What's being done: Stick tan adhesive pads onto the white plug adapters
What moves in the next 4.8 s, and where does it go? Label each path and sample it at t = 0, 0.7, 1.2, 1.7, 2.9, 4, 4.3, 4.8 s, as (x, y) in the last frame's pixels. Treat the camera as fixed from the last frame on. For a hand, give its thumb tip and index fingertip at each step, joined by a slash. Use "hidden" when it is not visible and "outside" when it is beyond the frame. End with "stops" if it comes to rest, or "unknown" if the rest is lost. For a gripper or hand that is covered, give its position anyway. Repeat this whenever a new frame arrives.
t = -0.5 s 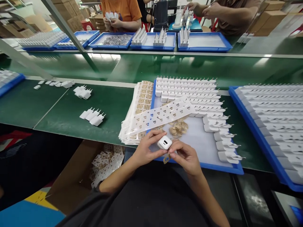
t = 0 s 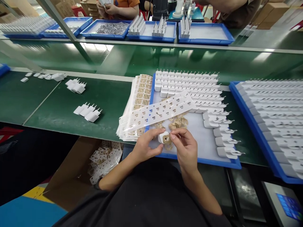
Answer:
white plug adapter: (163, 137) (164, 138) (164, 138) (163, 138) (161, 136) (103, 116) (99, 115) (95, 109)
bunch of white plug adapters: (88, 112) (88, 112) (88, 112) (88, 112) (88, 112) (88, 112) (89, 111) (83, 106)
left hand: (162, 144)/(165, 132) (162, 144)/(166, 132) (162, 144)/(166, 132) (162, 144)/(166, 132) (163, 142)/(163, 137) (107, 118)/(103, 113) (105, 117)/(92, 106) (100, 114)/(91, 102)
right hand: (172, 134)/(171, 134) (170, 135)/(171, 134) (168, 136)/(169, 134) (167, 135)/(168, 135) (166, 135)/(165, 134) (177, 131)/(176, 127) (176, 132)/(175, 128) unknown

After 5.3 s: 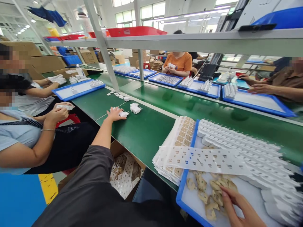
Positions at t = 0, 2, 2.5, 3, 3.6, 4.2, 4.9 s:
empty white backing sheet: (207, 160) (113, 186) hidden hidden hidden hidden hidden
sheet of tan adhesive pads: (184, 135) (184, 135) (184, 135) (184, 135) (180, 144) (184, 146) (198, 180)
left hand: (126, 117)/(122, 110) (116, 172)/(114, 169) unknown
right hand: (223, 194)/(221, 188) (180, 200)/(175, 194) unknown

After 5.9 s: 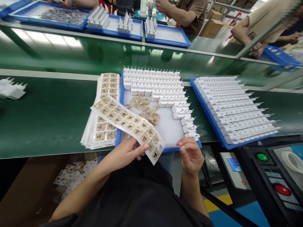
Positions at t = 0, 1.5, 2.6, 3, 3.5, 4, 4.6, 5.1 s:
white plug adapter: (192, 136) (141, 138) (138, 137) (138, 137) (136, 138) (136, 138) (134, 138) (133, 140)
tan adhesive pad: (177, 147) (144, 150) (139, 139) (138, 138) (136, 139) (137, 139) (137, 142) (135, 142)
left hand: (148, 145)/(147, 150) (140, 143)/(136, 132) (141, 140)/(139, 131) (141, 140)/(139, 131) (140, 140)/(139, 131) (138, 141)/(134, 133) (136, 141)/(137, 137) (139, 143)/(135, 135)
right hand: (183, 147)/(182, 148) (148, 147)/(148, 148) (144, 135)/(146, 134) (143, 135)/(145, 134) (141, 136)/(143, 135) (146, 130)/(146, 126) (139, 137)/(140, 135) (139, 140)/(136, 140)

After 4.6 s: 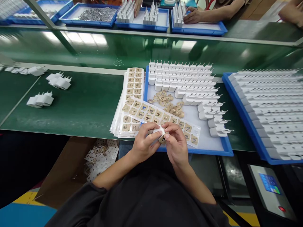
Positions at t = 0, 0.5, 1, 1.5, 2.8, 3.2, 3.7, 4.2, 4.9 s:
sheet of tan adhesive pads: (160, 119) (160, 119) (160, 119) (162, 121) (165, 128) (164, 127) (163, 126) (160, 125) (157, 124)
white plug adapter: (160, 134) (161, 137) (103, 108) (82, 110) stops
left hand: (160, 137)/(163, 134) (163, 140)/(161, 132) (110, 113)/(97, 105) (93, 109)/(81, 101) (192, 130)/(196, 122) (196, 129)/(198, 123) (197, 129)/(198, 123) (195, 129)/(197, 122) (199, 127)/(203, 122)
right hand: (164, 134)/(165, 132) (165, 137)/(163, 137) (191, 113)/(191, 108) (191, 128)/(190, 124) (199, 133)/(197, 132) (197, 134)/(195, 132) (199, 135)/(198, 128) (198, 134)/(195, 132) (211, 150)/(215, 151)

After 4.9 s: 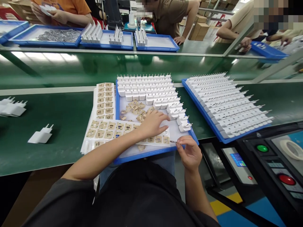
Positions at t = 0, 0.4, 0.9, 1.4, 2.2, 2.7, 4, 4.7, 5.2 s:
white plug adapter: (185, 127) (166, 130) (137, 135) (138, 138) (138, 139) (138, 139) (133, 140) (136, 142) (135, 142)
tan adhesive pad: (173, 142) (182, 148) (156, 140) (143, 139) (141, 140) (139, 140) (136, 145) stops
left hand: (168, 126)/(171, 121) (188, 127)/(188, 129) (137, 143)/(134, 131) (138, 145)/(138, 133) (139, 144)/(139, 134) (138, 144)/(139, 134) (134, 142)/(133, 141) (138, 145)/(135, 139) (137, 144)/(135, 140)
right hand: (178, 143)/(179, 144) (186, 150)/(186, 148) (163, 141)/(162, 140) (147, 137)/(148, 136) (146, 139)/(145, 138) (144, 139)/(144, 138) (138, 139)/(138, 137) (142, 140)/(139, 140) (139, 142)/(137, 138)

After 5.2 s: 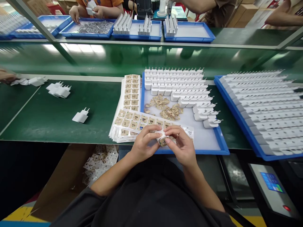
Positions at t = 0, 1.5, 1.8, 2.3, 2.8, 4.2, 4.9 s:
sheet of tan adhesive pads: (151, 124) (151, 124) (151, 124) (151, 124) (151, 124) (156, 130) (163, 133)
white plug adapter: (80, 117) (80, 117) (80, 117) (80, 117) (75, 113) hidden hidden
white plug adapter: (161, 138) (162, 140) (162, 139) (124, 118) (84, 119) hidden hidden
left hand: (161, 140)/(163, 137) (160, 141)/(162, 138) (162, 142)/(160, 135) (129, 122)/(121, 114) (89, 118)/(77, 111) (171, 128)/(172, 118) (189, 138)/(191, 128)
right hand: (166, 139)/(166, 135) (169, 135)/(165, 135) (168, 141)/(166, 141) (178, 116)/(179, 107) (175, 119)/(175, 114) (186, 130)/(186, 129) (191, 139)/(189, 139)

